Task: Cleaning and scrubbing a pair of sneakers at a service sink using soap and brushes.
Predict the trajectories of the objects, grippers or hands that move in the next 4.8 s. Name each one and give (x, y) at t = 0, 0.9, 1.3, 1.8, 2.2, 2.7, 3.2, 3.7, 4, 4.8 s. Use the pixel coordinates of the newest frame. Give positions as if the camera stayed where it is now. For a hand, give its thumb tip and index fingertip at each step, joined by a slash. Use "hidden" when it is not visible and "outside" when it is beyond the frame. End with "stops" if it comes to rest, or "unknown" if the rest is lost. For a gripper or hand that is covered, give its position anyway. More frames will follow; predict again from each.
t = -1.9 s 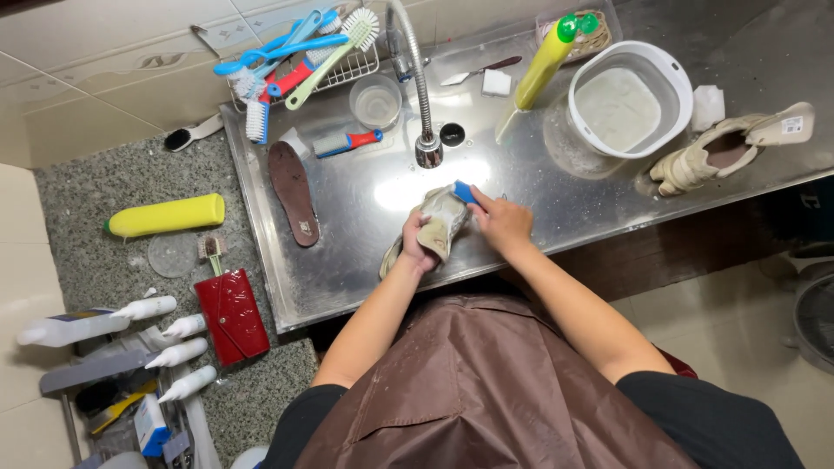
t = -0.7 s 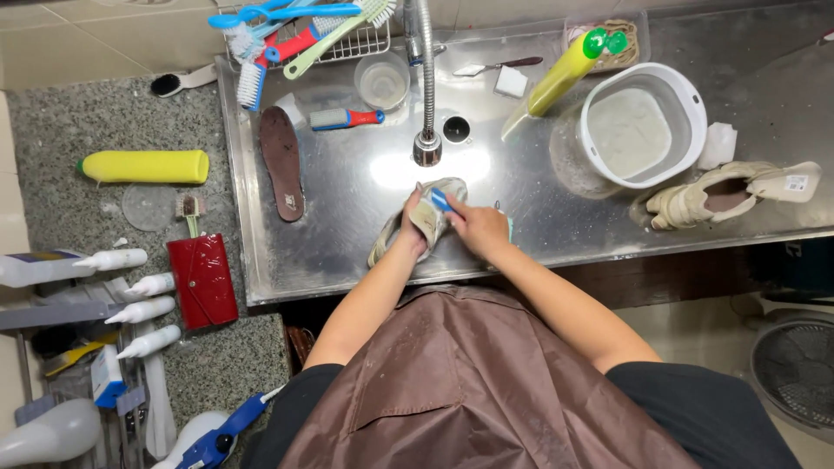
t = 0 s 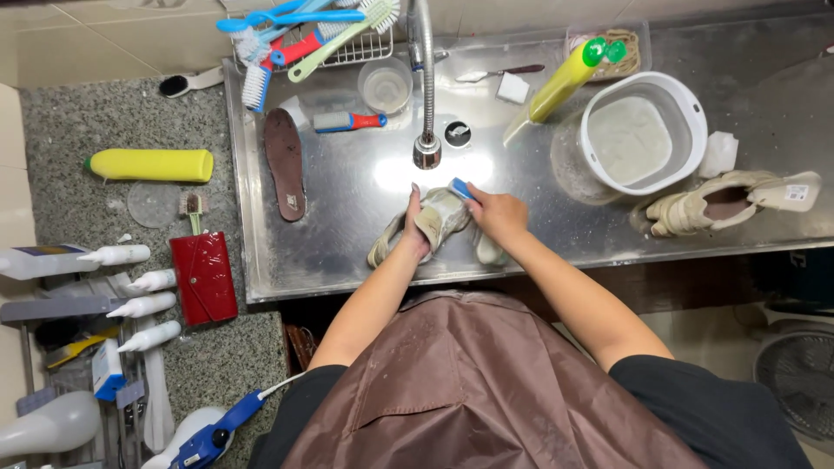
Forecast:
blue and red scrub brush: (467, 193) (448, 211) (476, 203) (632, 143) (665, 118) (515, 176) (463, 184) (457, 198) (470, 198) (458, 188)
left hand: (410, 184)/(453, 192) (406, 186)/(454, 194) (404, 185)/(454, 193) (379, 183)/(433, 181) (389, 184)/(432, 180) (395, 184)/(436, 180) (393, 193)/(434, 189) stops
right hand: (468, 206)/(470, 189) (456, 217)/(457, 199) (480, 214)/(479, 197) (638, 162)/(636, 135) (665, 131)/(670, 116) (524, 191)/(520, 185) (458, 202)/(469, 176) (452, 215)/(463, 190) (465, 216)/(479, 191) (454, 208)/(464, 182)

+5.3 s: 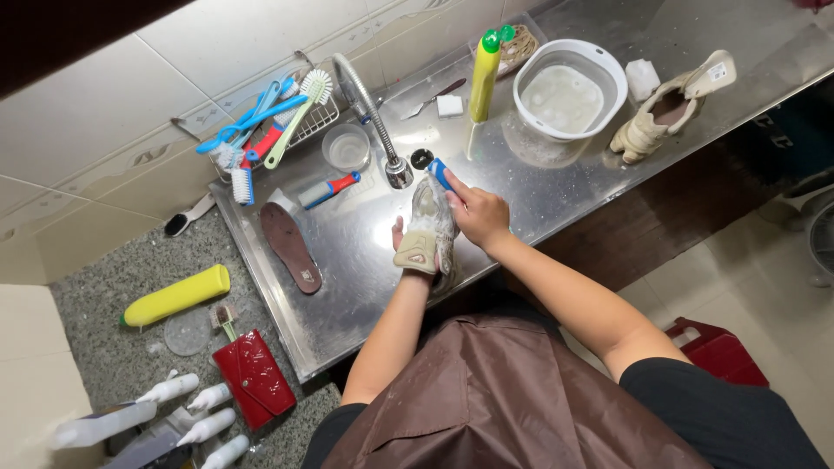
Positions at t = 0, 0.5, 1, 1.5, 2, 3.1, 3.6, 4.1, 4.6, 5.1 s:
beige sneaker: (429, 231) (433, 227) (413, 237) (407, 241) (403, 239) (403, 237) (401, 235) (398, 236) (406, 238) (407, 237)
blue and red scrub brush: (442, 177) (460, 194) (462, 191) (470, 197) (458, 203) (447, 212) (454, 198) (478, 201) (439, 220) (477, 201)
left hand: (397, 218)/(430, 198) (403, 213)/(433, 192) (451, 235)/(455, 227) (455, 248)/(447, 222) (455, 244)/(445, 219) (465, 248)/(450, 224) (464, 243)/(448, 212) (462, 245)/(448, 206) (468, 248)/(461, 228) (472, 253)/(455, 219)
right hand: (452, 197)/(448, 172) (469, 204)/(467, 179) (472, 210)/(469, 188) (475, 211)/(471, 191) (464, 224)/(455, 206) (470, 215)/(454, 203) (471, 209)/(458, 195) (484, 215)/(467, 201) (464, 225)/(445, 211) (488, 212)/(472, 200)

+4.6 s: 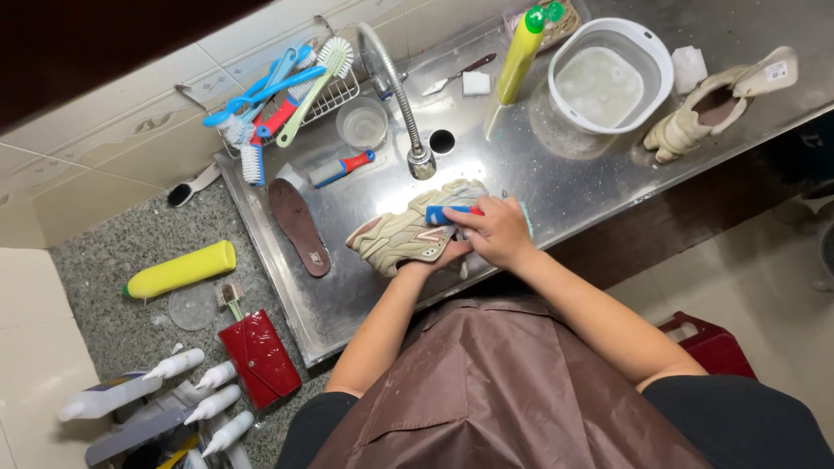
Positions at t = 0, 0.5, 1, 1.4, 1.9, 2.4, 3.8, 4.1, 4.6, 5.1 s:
beige sneaker: (413, 229) (414, 229) (413, 220) (422, 214) (445, 212) (439, 221) (450, 215) (445, 216) stops
blue and red scrub brush: (450, 215) (491, 199) (479, 186) (458, 187) (462, 193) (445, 197) (469, 170) stops
left hand: (477, 245)/(471, 223) (481, 251)/(466, 214) (480, 237)/(462, 216) (483, 223)/(474, 220) (425, 191)/(460, 188) (407, 193)/(450, 189) (408, 193)/(456, 179) stops
right hand: (475, 223)/(456, 207) (502, 211)/(486, 198) (482, 210)/(471, 195) (478, 196)/(469, 180) (470, 210)/(459, 193) (452, 207)/(443, 193) (480, 180)/(471, 167) (475, 186)/(467, 174) (471, 190)/(466, 179) (466, 190)/(457, 177)

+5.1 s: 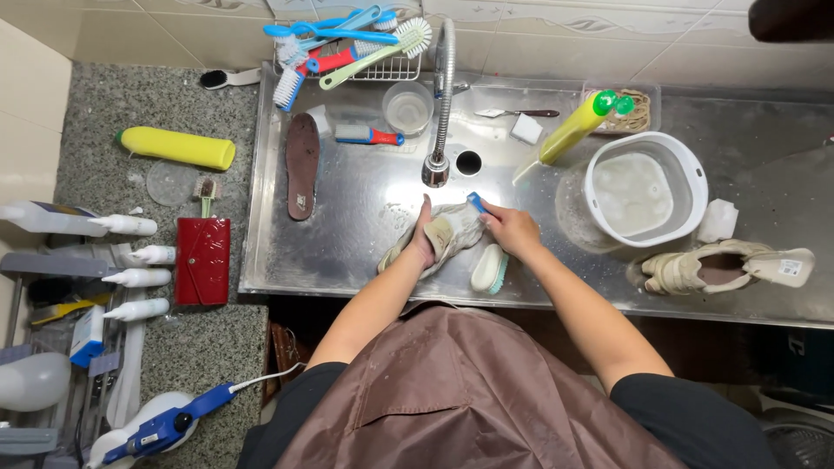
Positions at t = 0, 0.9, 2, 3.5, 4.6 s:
beige sneaker: (439, 237) (442, 236) (429, 228) (420, 228) (418, 230)
blue and red scrub brush: (480, 206) (484, 205) (452, 207) (492, 211) (633, 201)
left hand: (422, 194)/(468, 206) (421, 194)/(467, 207) (391, 182)/(441, 191) (467, 258)/(460, 230) (455, 249)/(447, 256)
right hand: (474, 221)/(472, 206) (483, 218)/(486, 201) (452, 228)/(454, 204) (490, 225)/(494, 205) (629, 208)/(642, 188)

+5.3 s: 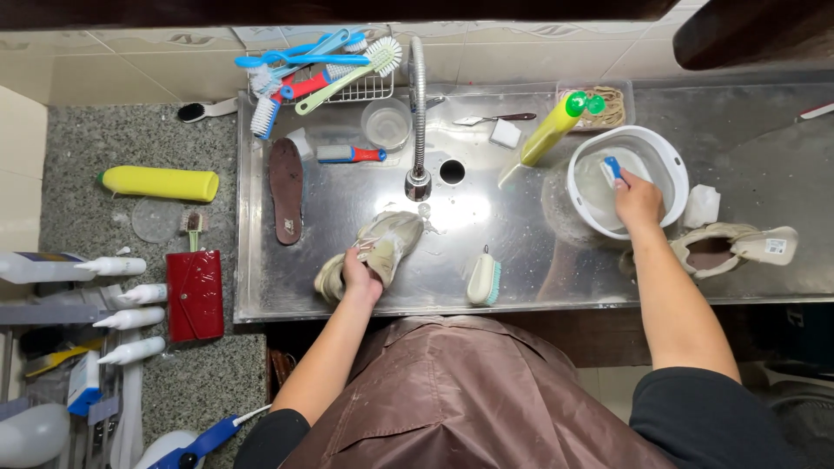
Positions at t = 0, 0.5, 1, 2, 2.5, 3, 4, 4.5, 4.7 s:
beige sneaker: (374, 251) (386, 237) (373, 239) (375, 238) (372, 241) (371, 233) (363, 227) stops
blue and red scrub brush: (614, 172) (461, 234) (393, 246) (406, 236) (410, 224) (411, 228) (366, 235) (371, 230) (361, 247)
left hand: (357, 245)/(374, 236) (384, 245)/(391, 238) (353, 234)/(386, 224) (360, 236)/(389, 226) (372, 238)/(391, 230) (360, 229)/(384, 226) (333, 232)/(368, 218) (333, 234)/(366, 221) (328, 233)/(359, 219)
right hand: (617, 177)/(621, 165) (471, 238)/(474, 218) (402, 262)/(398, 243) (412, 252)/(411, 233) (410, 238)/(416, 220) (415, 243)/(416, 226) (374, 252)/(371, 232) (376, 249)/(375, 229) (370, 262)/(365, 243)

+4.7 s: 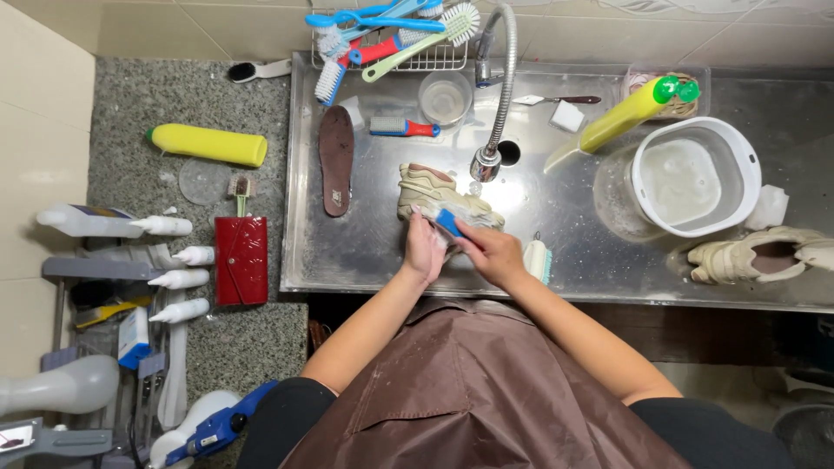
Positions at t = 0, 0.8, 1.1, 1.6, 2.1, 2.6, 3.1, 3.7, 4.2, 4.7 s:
blue and red scrub brush: (452, 225) (447, 206) (473, 211) (485, 227) (487, 223) (484, 226) (471, 228) (469, 220) (510, 213) (487, 223)
left hand: (411, 209)/(439, 196) (420, 211)/(447, 205) (436, 216)/(461, 207) (431, 218)/(453, 207) (431, 218)/(453, 205) (428, 218)/(459, 202) (422, 223)/(452, 207) (440, 220)/(455, 207) stops
right hand: (459, 241)/(456, 221) (449, 225)/(454, 204) (477, 229)/(480, 208) (495, 242)/(490, 224) (495, 235)/(493, 220) (491, 240)/(489, 222) (481, 242)/(478, 225) (478, 236)/(476, 216) (515, 226)/(516, 210) (493, 237)/(491, 220)

